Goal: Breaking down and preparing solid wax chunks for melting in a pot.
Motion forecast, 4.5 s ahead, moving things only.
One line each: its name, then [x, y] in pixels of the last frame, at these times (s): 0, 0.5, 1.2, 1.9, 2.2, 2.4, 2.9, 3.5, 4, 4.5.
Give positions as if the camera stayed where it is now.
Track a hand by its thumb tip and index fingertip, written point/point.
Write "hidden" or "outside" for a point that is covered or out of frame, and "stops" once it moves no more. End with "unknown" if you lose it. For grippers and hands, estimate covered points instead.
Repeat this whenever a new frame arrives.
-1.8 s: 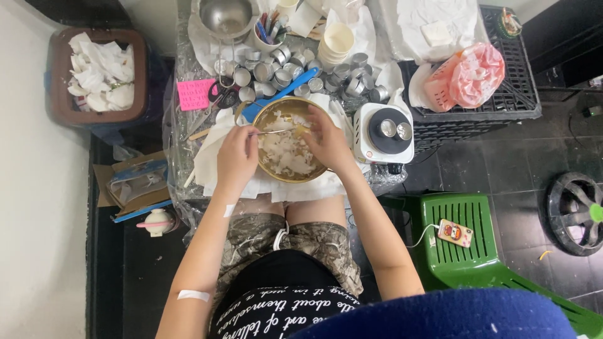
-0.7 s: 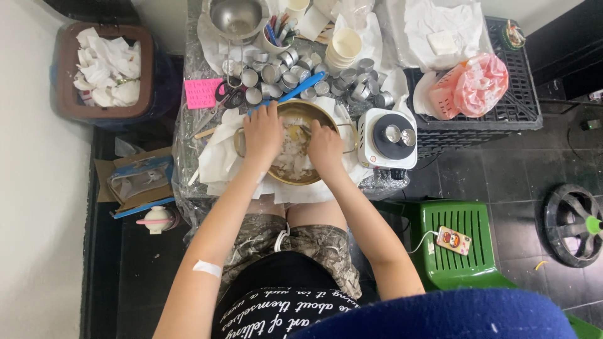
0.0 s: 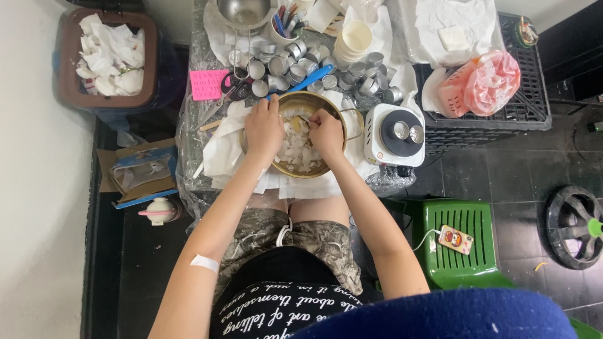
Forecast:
right hand: [312, 123]/[312, 120] [309, 121]/[313, 119] [306, 111]/[311, 110] [304, 109]/[310, 107] [314, 111]/[320, 112] [319, 132]/[314, 121] [309, 120]/[314, 119] [309, 116]/[308, 114] [307, 119]/[305, 116] [301, 115]/[300, 114]

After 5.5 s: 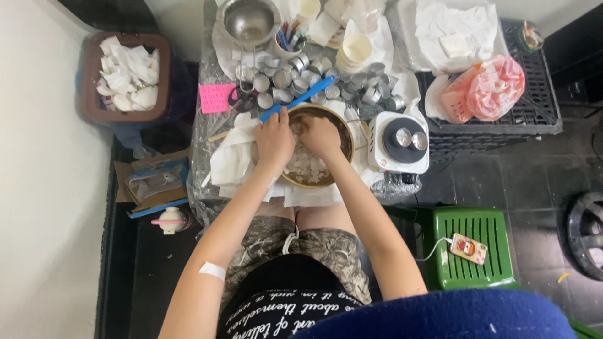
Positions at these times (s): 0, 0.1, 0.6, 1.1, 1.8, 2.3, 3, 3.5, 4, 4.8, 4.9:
left hand: [286, 128]/[283, 107] [286, 129]/[283, 107] [287, 132]/[285, 106] [289, 129]/[285, 108] [285, 136]/[276, 108] [283, 123]/[279, 124] [283, 125]/[281, 119] [281, 128]/[276, 123] stops
right hand: [305, 128]/[303, 126] [305, 127]/[304, 126] [295, 129]/[308, 127] [295, 129]/[304, 129] [312, 136]/[313, 135] [306, 136]/[310, 134] [306, 139]/[307, 139] [298, 139]/[302, 139] [293, 136]/[296, 131] [290, 144]/[295, 142] [297, 140]/[301, 138]

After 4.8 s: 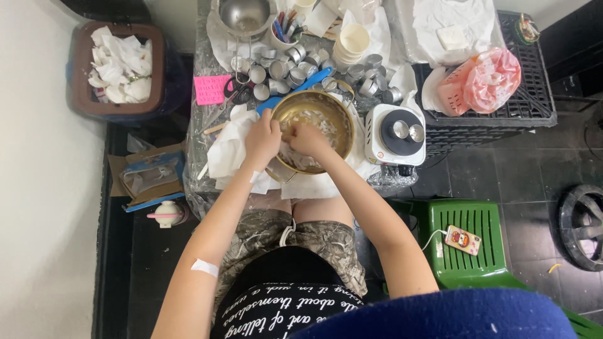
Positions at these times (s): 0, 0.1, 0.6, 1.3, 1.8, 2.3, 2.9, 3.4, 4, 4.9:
metal tweezers: hidden hidden hidden hidden hidden hidden hidden hidden [317, 112] [327, 130]
white wax chunks: [303, 153] [303, 153] [303, 153] [303, 153] [303, 153] [303, 153] [303, 153] [303, 153] [303, 153] [320, 134]
left hand: [273, 120]/[272, 116] [274, 121]/[272, 117] [275, 122]/[272, 114] [275, 122]/[271, 112] [277, 117]/[275, 110] [275, 117]/[273, 114] [274, 119]/[272, 117] [275, 119]/[273, 117] [283, 125]/[269, 103] [301, 127]/[311, 120]
right hand: [287, 138]/[291, 136] [294, 134]/[298, 132] [289, 127]/[293, 124] [291, 129]/[292, 124] [288, 139]/[286, 133] [287, 123]/[288, 117] [285, 131]/[287, 128] [290, 120]/[291, 116] [316, 117]/[308, 109] [314, 148]/[326, 126]

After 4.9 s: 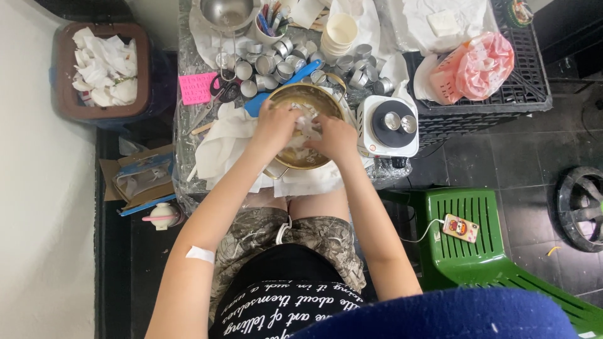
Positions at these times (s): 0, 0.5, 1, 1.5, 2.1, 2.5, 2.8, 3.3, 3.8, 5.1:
metal tweezers: [318, 126] [321, 119] [318, 126] [326, 117] [322, 121] [332, 104] [341, 110] [321, 122] hidden hidden
crumpled white paper towel: [221, 144] [221, 144] [221, 144] [221, 144] [221, 144] [221, 144] [221, 144] [221, 144] [221, 144] [236, 139]
left hand: [291, 124]/[301, 117] [293, 137]/[297, 112] [298, 121]/[292, 124] [299, 125]/[300, 118] [298, 118]/[303, 122] [303, 123]/[305, 116] [285, 131]/[290, 113] [303, 140]/[307, 132] [261, 134]/[258, 136] [247, 137]/[235, 120]
right hand: [305, 145]/[316, 122] [314, 123]/[317, 114] [307, 127]/[311, 122] [315, 116]/[316, 111] [312, 118]/[311, 116] [321, 98]/[319, 96] [329, 104]/[325, 104] [321, 107]/[310, 98] [325, 121]/[322, 112] [302, 157]/[301, 151]

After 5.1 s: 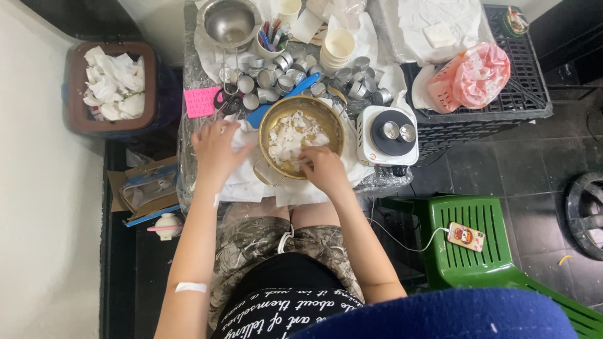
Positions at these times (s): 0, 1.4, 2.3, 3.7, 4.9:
metal tweezers: hidden hidden [248, 131] [287, 118] [420, 145]
crumpled white paper towel: [237, 146] [325, 34] [307, 16] [321, 25] [321, 25]
left hand: [249, 145]/[237, 128] [249, 140]/[244, 139] [235, 125]/[241, 118] [277, 154]/[273, 146] [305, 165]/[282, 136]
right hand: [303, 163]/[302, 158] [349, 30]/[350, 28] [337, 34]/outside [290, 121]/[296, 110] [414, 146]/[421, 141]

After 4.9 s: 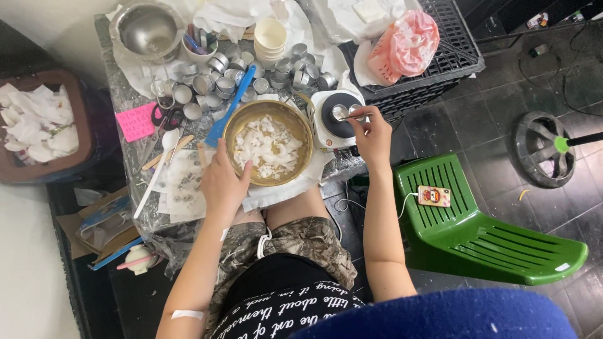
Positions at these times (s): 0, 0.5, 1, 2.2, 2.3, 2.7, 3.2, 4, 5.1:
metal tweezers: [356, 117] [354, 116] [354, 115] [300, 140] [298, 140] [289, 135] [288, 129] [290, 137] [292, 115]
aluminum tealight cup: [340, 113] [339, 113] [339, 113] [278, 146] [274, 146] [271, 136] [272, 125] [275, 131] [275, 108]
left hand: [250, 163]/[218, 139] [250, 163]/[217, 140] [251, 163]/[218, 140] [250, 164]/[217, 142] [250, 163]/[218, 141] [231, 166]/[222, 141] [232, 166]/[219, 140] [233, 167]/[220, 140] [235, 170]/[220, 144]
right hand: [351, 119]/[356, 113] [348, 117]/[354, 113] [349, 117]/[354, 114] [300, 140]/[304, 138] [297, 140]/[300, 139] [294, 133]/[296, 135] [297, 126]/[293, 131] [289, 137]/[296, 134] [291, 114]/[299, 113]

